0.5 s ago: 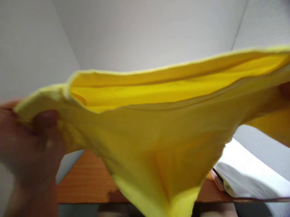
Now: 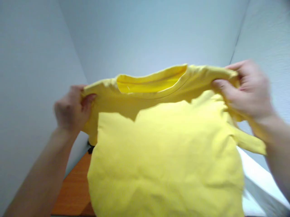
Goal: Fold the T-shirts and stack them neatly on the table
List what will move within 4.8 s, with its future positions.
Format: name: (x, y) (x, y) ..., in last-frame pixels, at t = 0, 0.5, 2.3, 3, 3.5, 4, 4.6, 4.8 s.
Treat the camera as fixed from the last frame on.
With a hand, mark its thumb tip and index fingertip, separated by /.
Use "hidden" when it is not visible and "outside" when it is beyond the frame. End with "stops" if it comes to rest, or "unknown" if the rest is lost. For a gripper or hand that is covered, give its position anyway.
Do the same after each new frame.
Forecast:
yellow T-shirt: (165, 151) (158, 184) (163, 190) (150, 202) (147, 199) (144, 182) (144, 185) (144, 186)
left hand: (94, 96)/(85, 90) (142, 157)/(139, 150) unknown
right hand: (216, 79)/(220, 72) (169, 154)/(169, 147) (173, 126)/(174, 128) (127, 138)/(130, 137) (132, 157)/(134, 148) (134, 153)/(133, 147) (132, 156)/(138, 146) (131, 157)/(137, 149)

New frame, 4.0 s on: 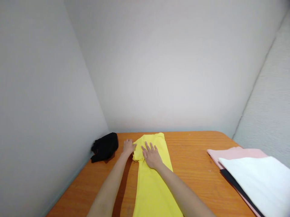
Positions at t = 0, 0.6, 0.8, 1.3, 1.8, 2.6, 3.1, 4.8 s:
yellow T-shirt: (154, 181) (154, 184) (155, 185) (159, 174) (159, 207) outside (161, 208) outside
left hand: (136, 144)/(133, 142) (138, 140)/(136, 140) (146, 139)/(144, 139) (156, 156)/(156, 148) (128, 195)/(131, 194) unknown
right hand: (143, 153)/(142, 146) (142, 155)/(147, 145) (141, 157)/(146, 149) (120, 216)/(129, 185) outside outside (196, 201)/(174, 194) outside

